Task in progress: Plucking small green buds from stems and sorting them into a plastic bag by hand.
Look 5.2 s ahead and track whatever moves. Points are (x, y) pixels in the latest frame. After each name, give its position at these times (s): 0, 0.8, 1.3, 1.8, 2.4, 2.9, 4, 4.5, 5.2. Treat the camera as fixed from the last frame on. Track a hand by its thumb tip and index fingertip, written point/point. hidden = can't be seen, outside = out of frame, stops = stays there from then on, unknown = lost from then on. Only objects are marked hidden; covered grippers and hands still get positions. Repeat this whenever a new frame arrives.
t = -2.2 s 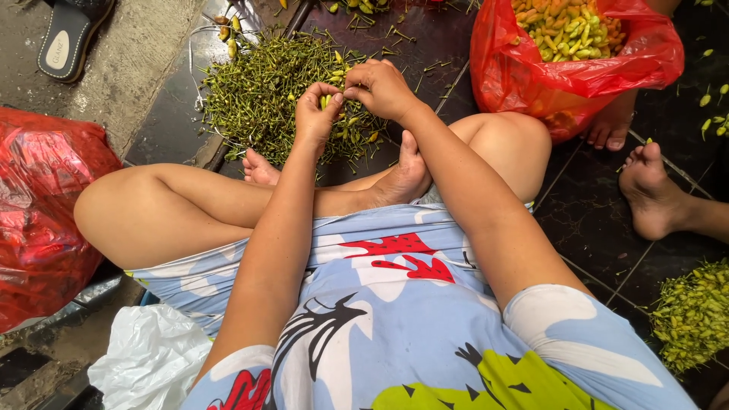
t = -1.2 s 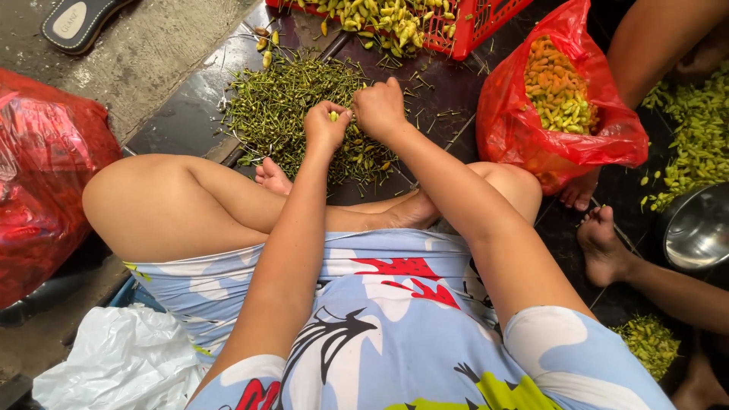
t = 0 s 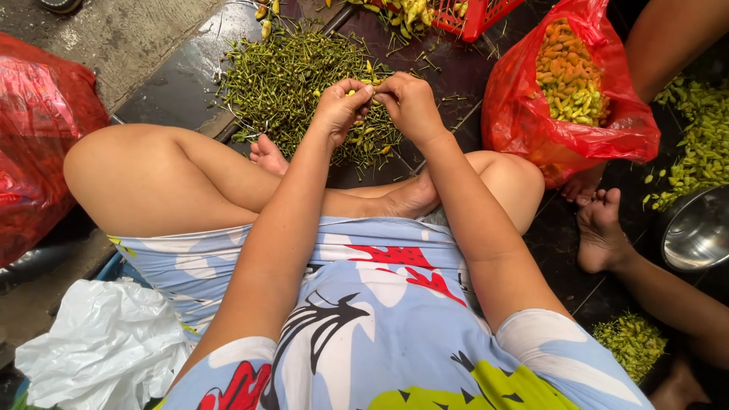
handful of small green chilies: (351, 93) (326, 71) (342, 82) (331, 76) (340, 86) (337, 101) (327, 84) (326, 80) (330, 79)
left hand: (372, 89)/(368, 92) (327, 54)/(329, 51) (364, 74)/(361, 73) (335, 58)/(338, 50) (362, 78)/(358, 82) (358, 109)/(351, 109) (346, 78)/(344, 85) (327, 56)/(330, 64) (350, 75)/(345, 72)
right hand: (378, 95)/(374, 91) (365, 123)/(362, 123) (366, 72)/(366, 72) (358, 88)/(359, 83) (362, 70)/(365, 71) (355, 101)/(353, 103) (347, 94)/(350, 100) (352, 101)/(357, 90) (353, 67)/(354, 69)

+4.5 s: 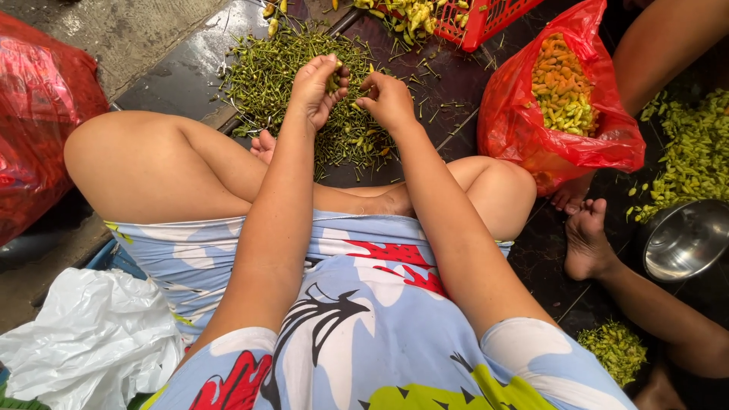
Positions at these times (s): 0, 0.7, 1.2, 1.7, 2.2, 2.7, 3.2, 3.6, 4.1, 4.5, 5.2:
handful of small green chilies: (334, 80) (338, 78) (341, 78) (331, 73) (341, 82) (350, 88) (338, 80) (339, 81) (344, 79) (317, 64) (340, 76)
left hand: (337, 56)/(339, 64) (358, 76)/(353, 72) (350, 67)/(355, 60) (335, 54)/(337, 53) (362, 76)/(355, 80) (372, 95)/(365, 86) (359, 79)/(354, 78) (359, 78)/(351, 77) (365, 83)/(359, 75) (317, 46)/(316, 41) (361, 76)/(360, 68)
right hand: (357, 101)/(363, 91) (362, 68)/(362, 69) (366, 103)/(350, 86) (363, 118)/(353, 104) (362, 74)/(367, 75) (368, 73)/(368, 81) (368, 75)/(370, 65) (359, 85)/(360, 64) (376, 54)/(373, 69) (349, 114)/(350, 108) (384, 66)/(381, 56)

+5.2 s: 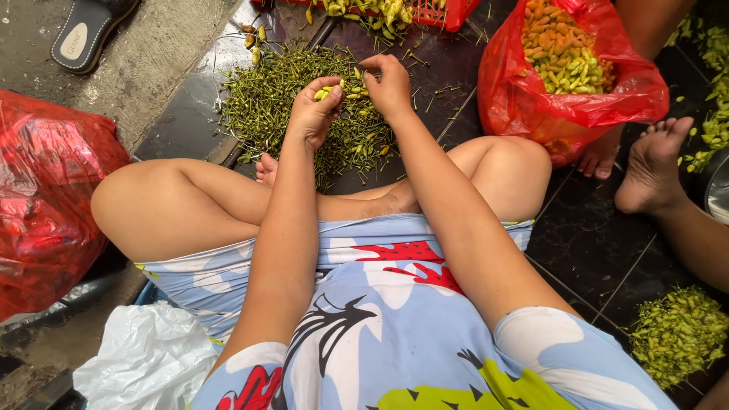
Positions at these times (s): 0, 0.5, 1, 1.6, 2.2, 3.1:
left hand: (342, 89)/(340, 81) (334, 81)/(329, 82) (333, 83)/(331, 84) (328, 80)/(325, 78) (334, 80)/(331, 83) (336, 78)/(337, 77)
right hand: (366, 72)/(361, 63) (353, 86)/(357, 81) (342, 80)/(342, 84) (356, 83)/(358, 80) (353, 77)/(350, 82) (340, 80)/(344, 91)

